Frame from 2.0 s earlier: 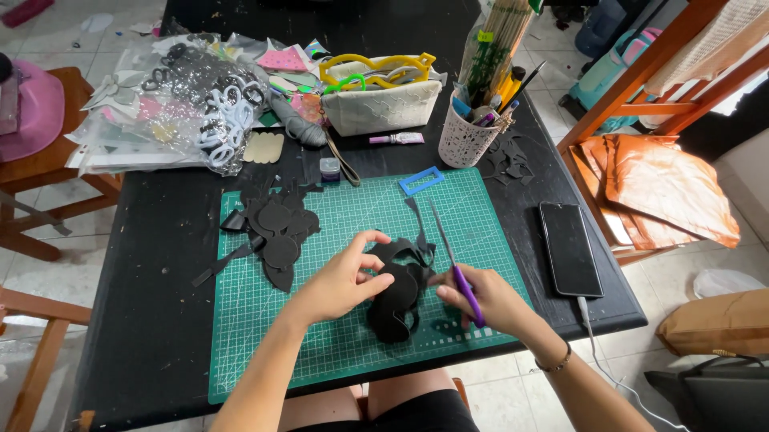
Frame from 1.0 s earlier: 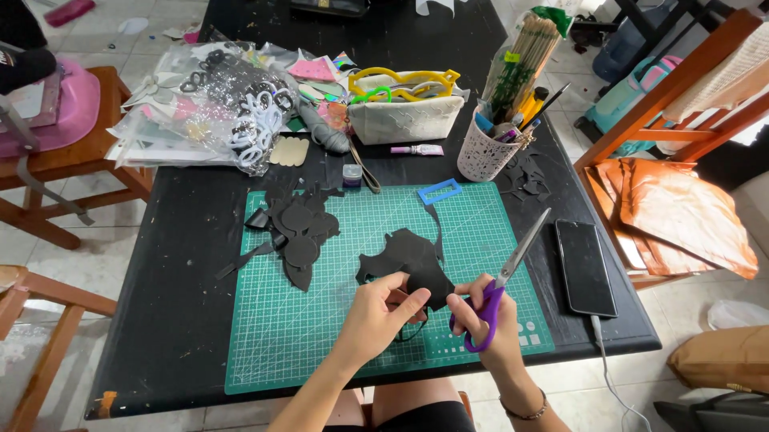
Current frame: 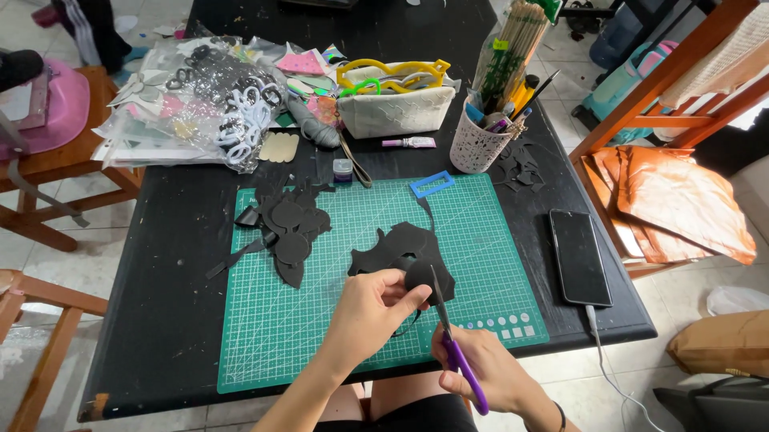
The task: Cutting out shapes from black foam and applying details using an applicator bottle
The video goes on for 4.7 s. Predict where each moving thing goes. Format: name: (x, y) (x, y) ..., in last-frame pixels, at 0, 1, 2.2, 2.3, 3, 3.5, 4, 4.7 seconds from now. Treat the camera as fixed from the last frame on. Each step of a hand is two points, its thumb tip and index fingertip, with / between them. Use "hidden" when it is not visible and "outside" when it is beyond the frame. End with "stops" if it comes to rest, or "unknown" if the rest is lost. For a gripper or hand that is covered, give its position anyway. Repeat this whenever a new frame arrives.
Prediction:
ragged black foam sheet: (390, 254) (388, 257) (384, 263) (384, 263) (374, 263) (373, 263) (373, 262) (379, 258)
black foam double-circle cutout: (416, 262) (418, 260) (419, 288) (419, 288) (415, 279) (412, 279) (417, 279) (424, 284)
left hand: (429, 292)/(429, 296) (435, 296)/(436, 298) (445, 310)/(434, 330) (444, 310)/(442, 326) (441, 309)/(413, 260) (435, 308)/(411, 305) (436, 304)/(390, 314) (438, 313)/(410, 255)
right hand: (439, 378)/(445, 363) (440, 381)/(452, 370) (450, 380)/(433, 378) (449, 380)/(440, 377) (446, 379)/(435, 371) (442, 380)/(442, 382) (451, 384)/(443, 376) (463, 386)/(452, 380)

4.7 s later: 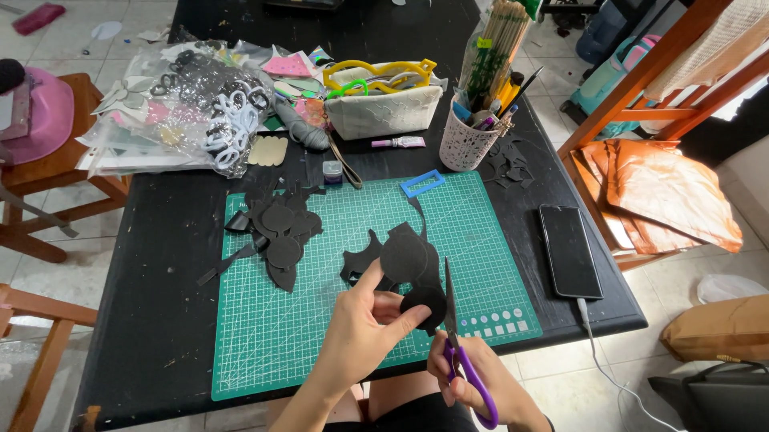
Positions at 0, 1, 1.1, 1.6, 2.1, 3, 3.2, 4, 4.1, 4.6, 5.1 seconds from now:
purple-handled scissors: (453, 341) (455, 344) (456, 344) (454, 343) (458, 345) (474, 353) (474, 352) (455, 359) stops
black foam double-circle cutout: (415, 283) (422, 289) (423, 290) (427, 294) (434, 302) (437, 315) stops
left hand: (428, 312)/(400, 255) (430, 312)/(408, 247) (429, 311)/(419, 250) (431, 312)/(419, 243) (433, 324)/(437, 251) (435, 341)/(449, 270) (436, 338)/(446, 270) (435, 309)/(437, 302) (435, 311)/(436, 308) (433, 312)/(439, 306) (442, 311)/(439, 297)
right hand: (454, 384)/(445, 377) (453, 390)/(454, 385) (452, 388)/(455, 388) (457, 389)/(460, 383) (466, 394)/(464, 382) (480, 404)/(492, 381) (480, 404)/(494, 381) (449, 391)/(445, 391) (446, 394)/(444, 392) (432, 391)/(442, 398) (432, 388)/(443, 398)

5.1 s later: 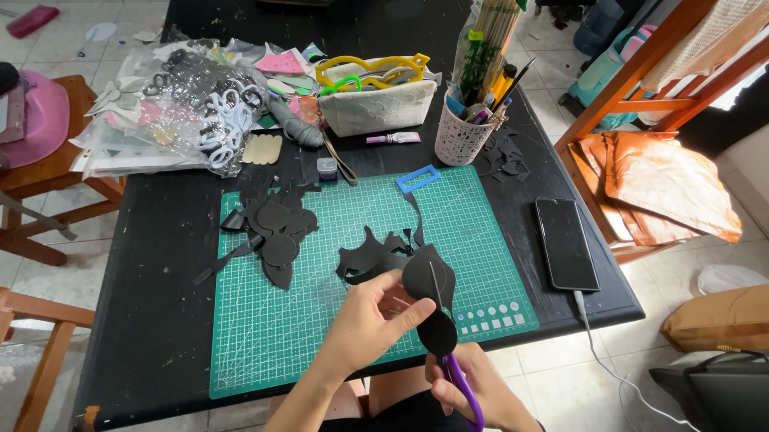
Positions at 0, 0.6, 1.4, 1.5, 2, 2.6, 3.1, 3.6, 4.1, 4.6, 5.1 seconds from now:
purple-handled scissors: (447, 354) (443, 340) (444, 344) (443, 342) (444, 339) (442, 340) (443, 342) (446, 336) (450, 336) (451, 340) (445, 340)
black foam double-circle cutout: (430, 306) (442, 308) (441, 312) (442, 309) (446, 310) (442, 313) (439, 316) (441, 322) (434, 327) (427, 327) (419, 326)
left hand: (435, 305)/(433, 291) (434, 295)/(429, 313) (434, 299)/(438, 308) (436, 300)/(439, 305) (438, 303)/(430, 321) (436, 297)/(435, 313) (432, 300)/(430, 317) (436, 304)/(439, 319) (432, 308)/(420, 331) (427, 309)/(403, 332) (424, 304)/(435, 302)
right hand: (425, 382)/(438, 391) (435, 378)/(428, 373) (434, 380)/(433, 374) (431, 374)/(425, 376) (433, 374)/(421, 371) (435, 372)/(422, 370) (434, 371)/(429, 375) (439, 378)/(433, 373) (448, 385)/(438, 390) (446, 381)/(441, 389) (440, 382)/(432, 392)

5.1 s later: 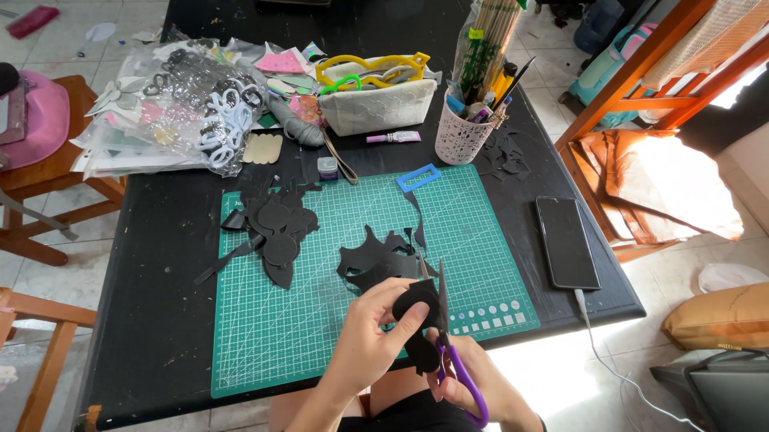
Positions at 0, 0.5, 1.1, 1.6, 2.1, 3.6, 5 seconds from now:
purple-handled scissors: (446, 341) (449, 343) (446, 341) (450, 340) (456, 343) (455, 340) (450, 264)
black foam double-circle cutout: (419, 326) (414, 324) (411, 318) (412, 322) (409, 326) (439, 333) (276, 311)
left hand: (425, 305)/(436, 302) (425, 306)/(435, 308) (424, 304)/(432, 300) (429, 309)/(436, 315) (425, 315)/(429, 319) (441, 299)/(448, 311) (259, 285)/(269, 295)
right hand: (440, 383)/(433, 393) (441, 388)/(448, 387) (442, 381)/(441, 382) (451, 387)/(450, 378) (461, 392)/(465, 378) (442, 365)/(432, 378) (440, 287)/(454, 281)

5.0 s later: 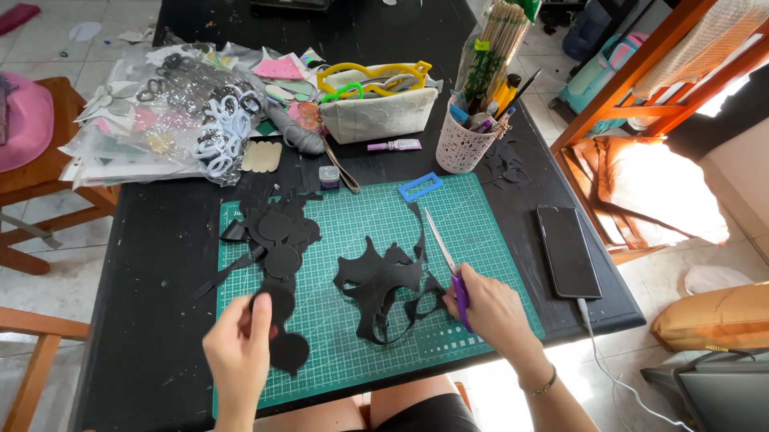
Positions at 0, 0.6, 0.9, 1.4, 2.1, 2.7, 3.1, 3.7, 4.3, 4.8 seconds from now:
purple-handled scissors: (455, 274) (546, 239) (559, 254) (587, 146) (475, 278) (475, 270) (466, 272) (466, 374) (445, 357) (442, 359)
ragged black foam sheet: (379, 282) (404, 282) (411, 282) (412, 278) (418, 284) (411, 288) (414, 295) (415, 292) (419, 302) (419, 302)
black foam double-circle cutout: (281, 326) (296, 235) stops
small black foam scrap: (427, 300) (510, 267) (523, 275) (531, 179) hidden hidden hidden hidden hidden hidden
left hand: (265, 300)/(274, 310) (386, 289)/(365, 266) (407, 296)/(391, 287) (414, 301)/(394, 264) (427, 285)/(419, 281) (408, 316)/(402, 315) (413, 302)/(408, 281) (416, 300)/(414, 276) (425, 312)/(416, 280) (427, 314)/(420, 283)
right hand: (445, 297)/(460, 291) (522, 269)/(546, 263) (534, 278)/(559, 277) (537, 171)/(559, 165) (442, 315)/(464, 305) (435, 300)/(460, 296) (431, 303)/(455, 299) (467, 418)/(468, 423) (437, 393)/(442, 393) (429, 391)/(435, 396)

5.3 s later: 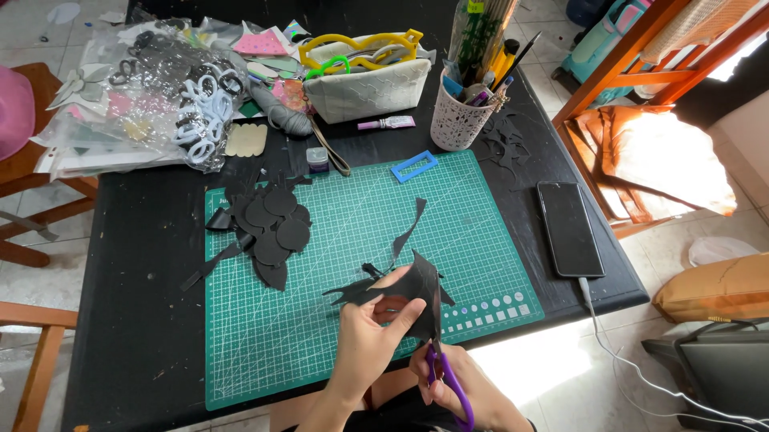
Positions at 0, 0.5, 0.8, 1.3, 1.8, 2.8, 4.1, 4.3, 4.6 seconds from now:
ragged black foam sheet: (415, 287) (416, 288) (418, 289) (418, 290) (423, 296) (419, 304) (424, 308) (427, 310) (427, 301)
left hand: (423, 305)/(412, 268) (426, 308)/(416, 274) (428, 310)/(419, 273) (425, 311)/(415, 273) (428, 307)/(428, 323) (426, 314)/(432, 314) (422, 300)/(424, 306) (423, 303)/(425, 300) (421, 304)/(418, 280)
right hand: (430, 384)/(424, 382) (424, 382)/(422, 383) (424, 385)/(421, 382) (427, 381)/(424, 387) (428, 380)/(426, 383) (443, 384)/(447, 388) (427, 383)/(433, 392) (425, 384)/(427, 393) (422, 387)/(425, 394)

